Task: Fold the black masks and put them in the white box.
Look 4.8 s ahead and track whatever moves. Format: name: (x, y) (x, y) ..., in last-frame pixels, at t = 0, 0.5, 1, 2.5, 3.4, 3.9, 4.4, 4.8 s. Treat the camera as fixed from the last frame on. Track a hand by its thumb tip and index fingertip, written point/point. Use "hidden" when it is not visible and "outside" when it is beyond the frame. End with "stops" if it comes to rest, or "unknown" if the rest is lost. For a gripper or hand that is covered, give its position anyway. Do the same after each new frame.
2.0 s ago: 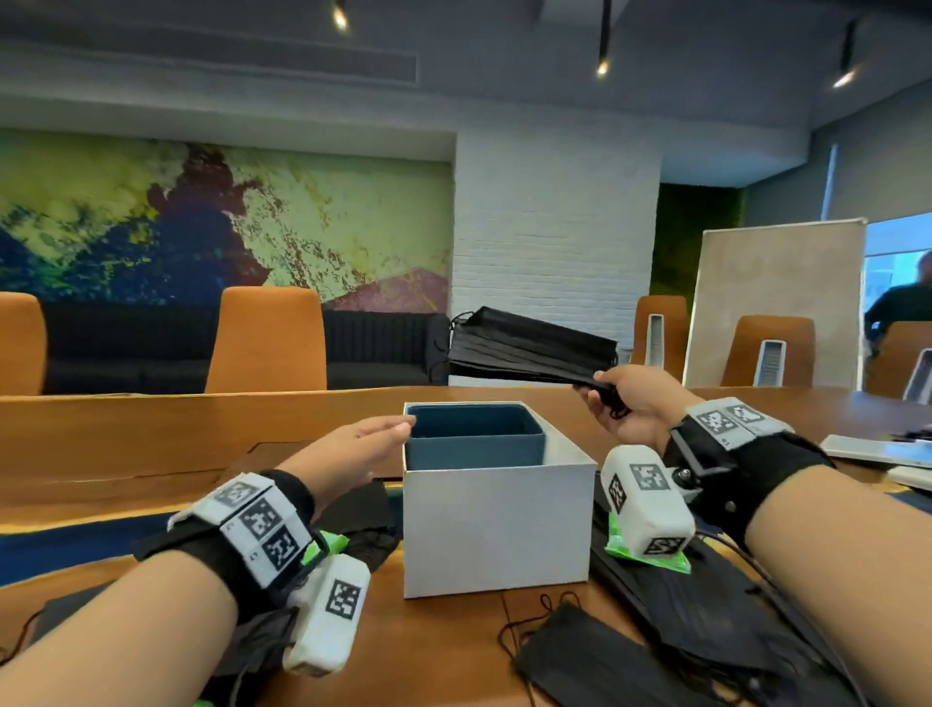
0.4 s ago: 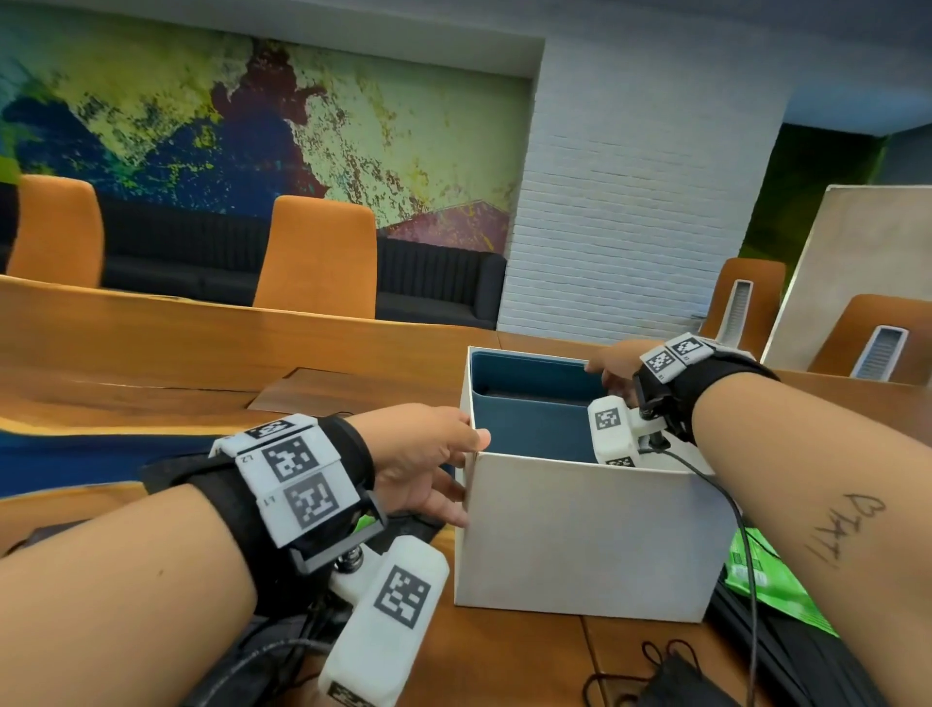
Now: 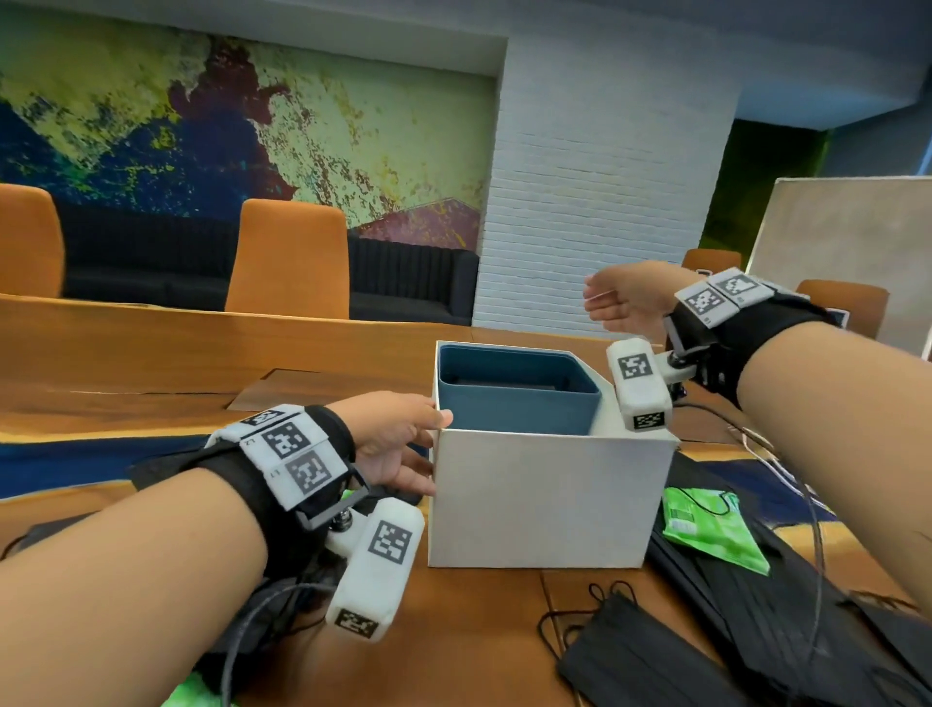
black face masks: (641, 660) (641, 660) (641, 660) (510, 521) (504, 532) (503, 537) (508, 533) (508, 513)
left hand: (456, 424)/(456, 420) (476, 436)/(464, 432) (475, 448)/(464, 439) (539, 523)/(555, 491) (550, 527)/(554, 488) (552, 568)/(542, 487) (566, 578)/(550, 518) (530, 533)/(547, 510)
right hand: (582, 285)/(582, 303) (667, 491)/(658, 525) (633, 640)/(652, 619) (588, 509)/(582, 494) (590, 497)/(592, 477) (595, 501)/(600, 472) (593, 501)/(608, 507) (607, 486)/(630, 451)

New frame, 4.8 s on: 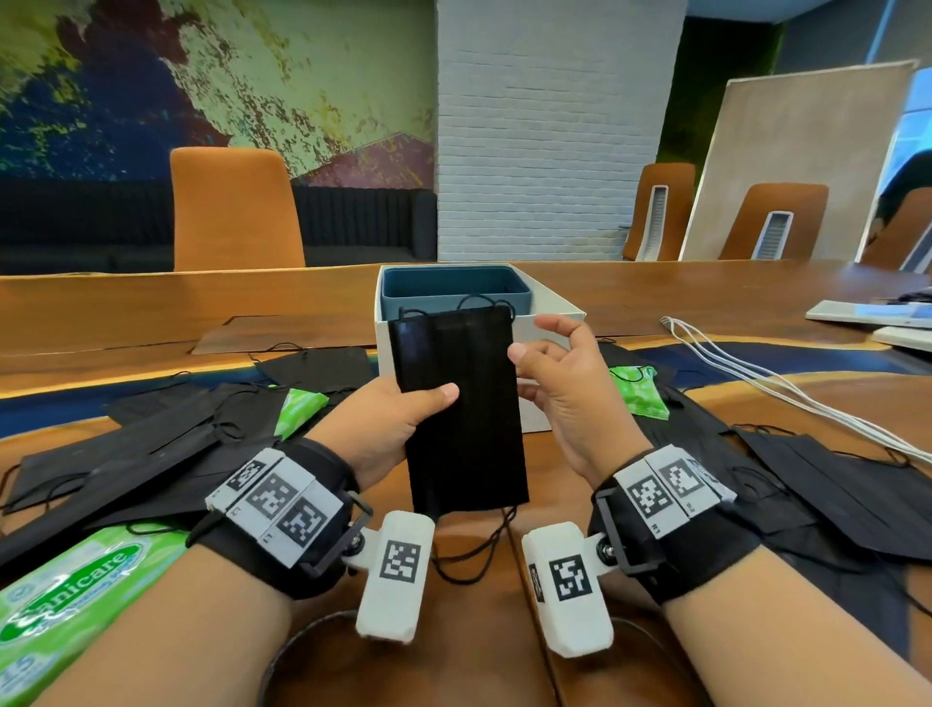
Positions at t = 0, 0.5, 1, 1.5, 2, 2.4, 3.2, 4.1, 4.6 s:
black face masks: (460, 408) (546, 368) (551, 401) (562, 412) (558, 411) (544, 405) (552, 417) (507, 414) (492, 407)
black face mask: hidden hidden (789, 464) (789, 464) (779, 441) (744, 393) (814, 481) (595, 368) (535, 401)
left hand: (453, 392)/(467, 375) (539, 343)/(560, 344) (548, 375)/(562, 375) (560, 385)/(575, 382) (555, 384)/(570, 378) (539, 378)/(555, 372) (552, 396)/(571, 392) (501, 371)/(522, 374) (501, 328)/(548, 368)
right hand: (512, 347)/(531, 318) (695, 347)/(709, 370) (776, 447)/(828, 450) (789, 463)/(837, 470) (788, 448)/(817, 446) (733, 365)/(744, 360) (829, 488)/(859, 493) (622, 320)/(616, 285) (547, 355)/(544, 352)

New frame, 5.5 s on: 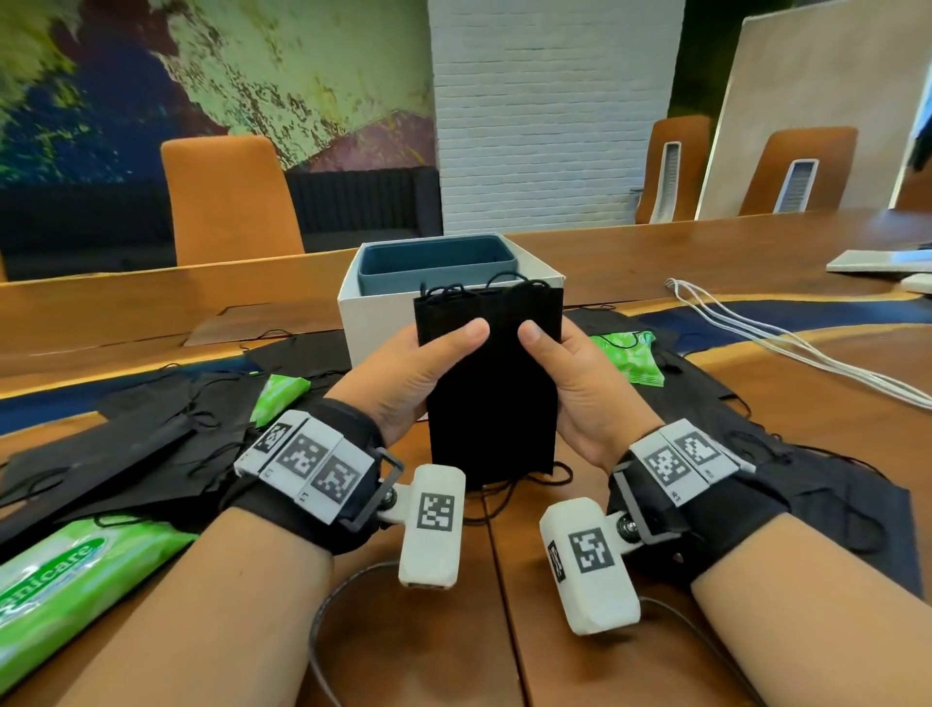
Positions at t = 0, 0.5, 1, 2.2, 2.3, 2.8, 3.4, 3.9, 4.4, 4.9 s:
black face masks: (491, 385) (486, 381) (441, 313) (453, 164) (452, 178) (428, 207) (421, 263) (419, 266) (419, 266) hidden
left hand: (492, 329)/(498, 311) (478, 339)/(492, 327) (388, 267)/(438, 271) (317, 242)/(330, 249) (340, 266)/(332, 266) (358, 288)/(370, 320) (357, 282)/(366, 315) (353, 283)/(367, 314) (350, 282)/(352, 300) (458, 279)/(459, 284)
right hand: (524, 331)/(500, 313) (503, 343)/(481, 352) (499, 353)/(484, 348) (546, 194)/(545, 193) (541, 186)/(538, 184) (489, 192)/(488, 207) (470, 240)/(475, 234) (462, 212)/(482, 213) (514, 127)/(511, 155) (671, 350)/(675, 361)

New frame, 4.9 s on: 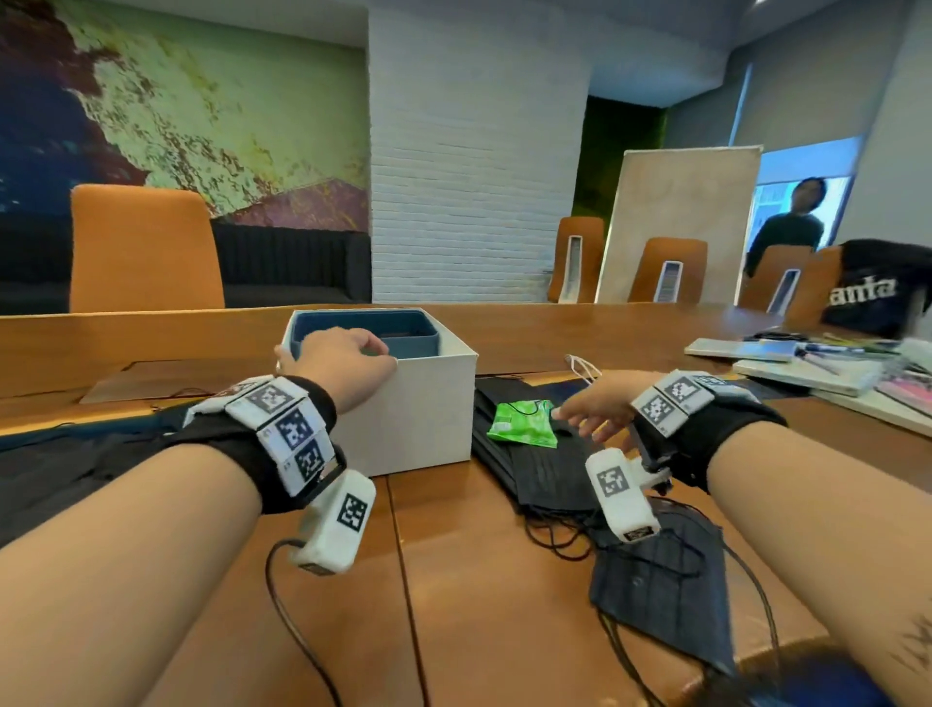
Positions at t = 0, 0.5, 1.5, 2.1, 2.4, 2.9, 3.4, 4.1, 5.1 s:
black face mask: (571, 466) (571, 466) (554, 481) (411, 409) (267, 391) (179, 440) (195, 459) (215, 482) (239, 417)
black face mask: hidden hidden outside outside outside outside outside outside (67, 545)
left hand: (388, 354)/(389, 357) (394, 369)/(400, 369) (438, 389)/(439, 397) (377, 363)/(413, 392) (250, 350)/(264, 344) (154, 391)/(166, 396) (194, 413)/(201, 405) (211, 457)/(231, 414) (169, 547)/(156, 477)
right hand: (559, 418)/(562, 427) (568, 476)/(585, 467) (566, 454)/(579, 465) (419, 368)/(443, 344) (375, 312)/(375, 324) (255, 393)/(255, 400) (228, 406)/(248, 421) (222, 460)/(217, 422) (254, 384)/(247, 375)

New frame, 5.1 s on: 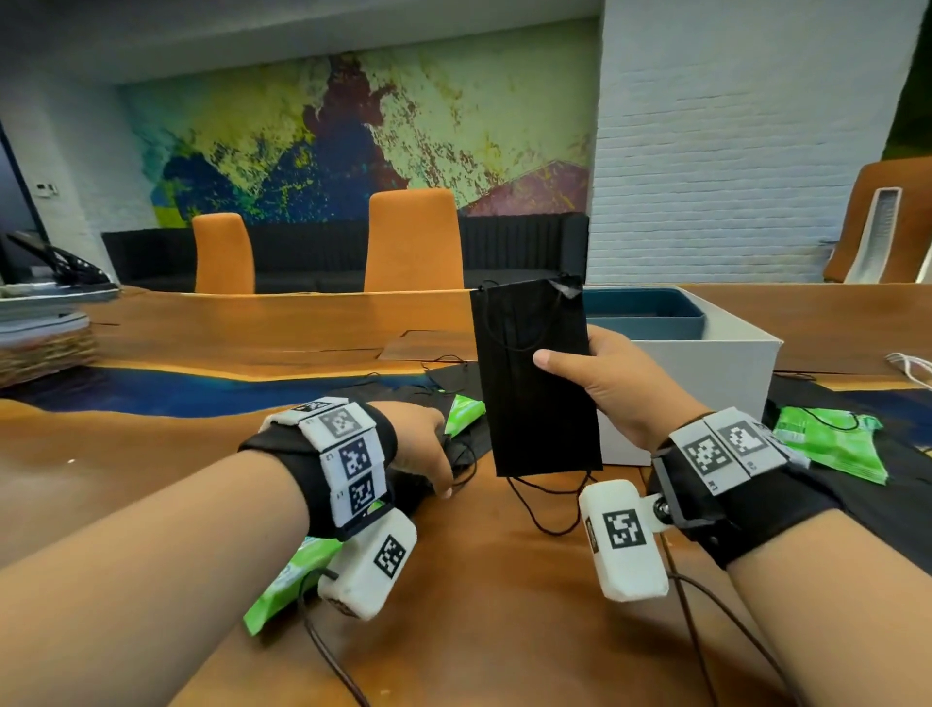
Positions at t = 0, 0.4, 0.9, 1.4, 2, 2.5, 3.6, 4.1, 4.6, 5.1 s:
black face mask: (536, 379) (536, 383) (552, 355) (514, 393) (505, 437) (502, 428) (532, 385) (533, 385) (533, 383) (533, 377)
black face mask: (405, 466) (433, 463) (397, 383) (453, 422) hidden hidden hidden hidden hidden hidden
black face mask: hidden hidden hidden hidden hidden hidden (416, 432) (416, 432) (416, 432) (400, 419)
left hand: (454, 485)/(441, 423) (426, 503)/(418, 452) (416, 340)/(411, 335) (447, 341)/(471, 334) (502, 385)/(498, 367) (497, 422)/(498, 366) (453, 369)/(442, 365) (410, 450)/(392, 427) unknown
right hand: (533, 351)/(526, 341) (533, 356)/(529, 345) (555, 326)/(544, 309) (522, 359)/(495, 350) (516, 394)/(537, 338) (512, 368)/(514, 344) (530, 373)/(529, 348) (530, 369)/(529, 349) (530, 368)/(530, 349) (530, 361)/(529, 341)

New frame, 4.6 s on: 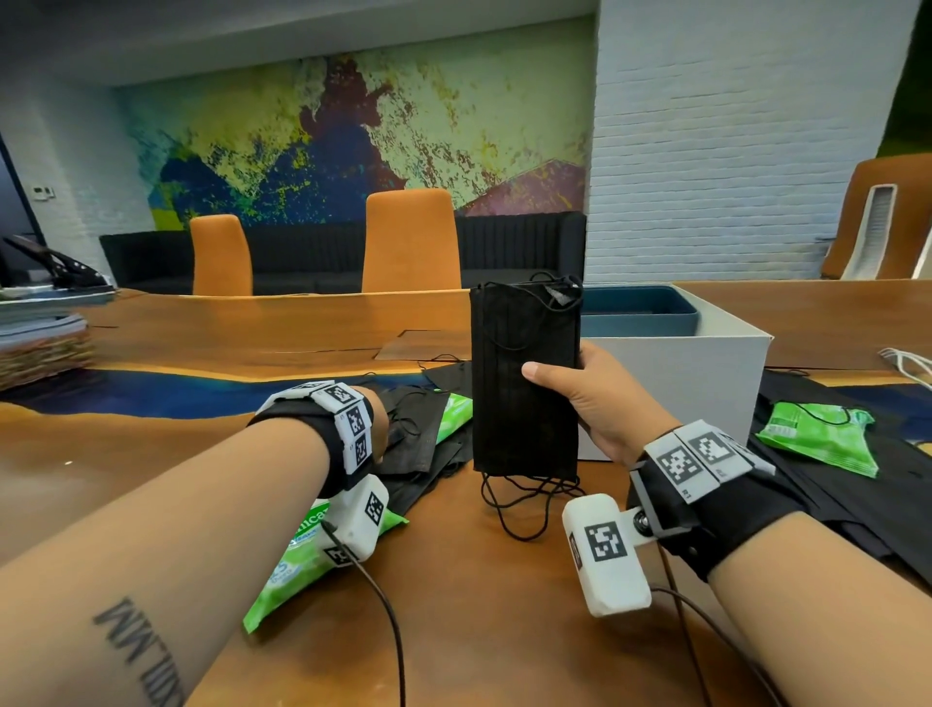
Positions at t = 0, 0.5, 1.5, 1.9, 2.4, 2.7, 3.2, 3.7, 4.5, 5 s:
black face mask: (526, 380) (526, 374) (528, 394) (519, 401) (556, 403) (559, 418) (497, 438) (513, 393) (558, 378) (545, 394)
black face mask: (408, 430) (395, 417) (492, 391) (476, 404) (457, 420) (447, 417) (439, 432) (460, 417) (426, 361) (484, 381)
right hand: (523, 366)/(523, 347) (523, 359)/(522, 339) (538, 358)/(525, 341) (537, 359)/(524, 336) (582, 357)/(540, 343) (583, 359)/(545, 353) (511, 388)/(489, 374) (531, 360)/(516, 331) (577, 331)/(567, 307) (541, 333)/(525, 315)

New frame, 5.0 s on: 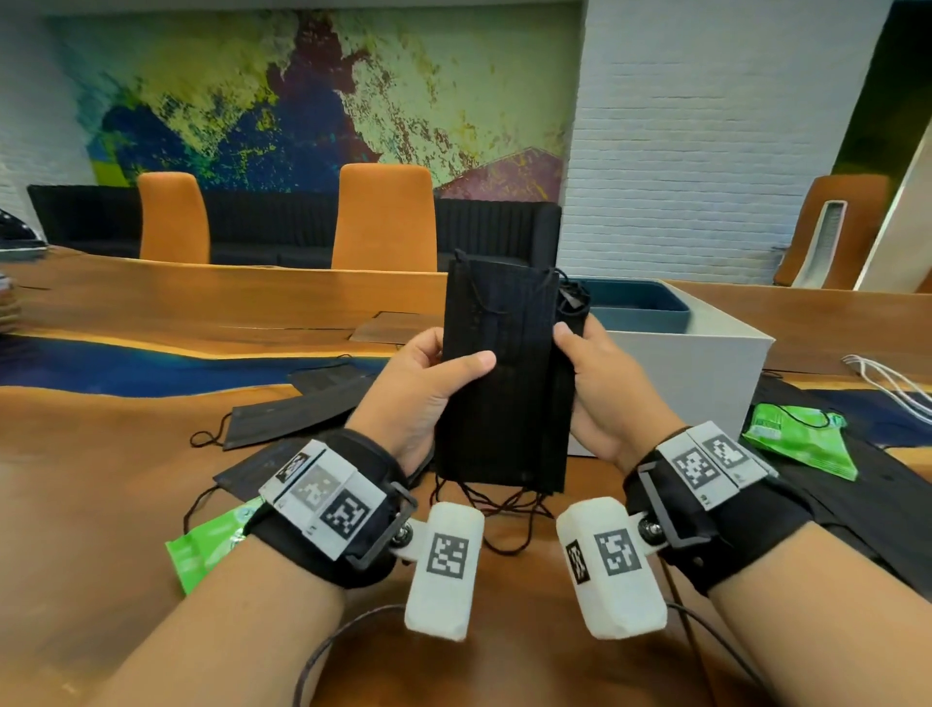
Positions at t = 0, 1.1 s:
black face mask: (550, 388) (496, 421)
black face mask: (498, 372) (493, 421)
right hand: (548, 323)/(530, 303) (481, 399)/(475, 364)

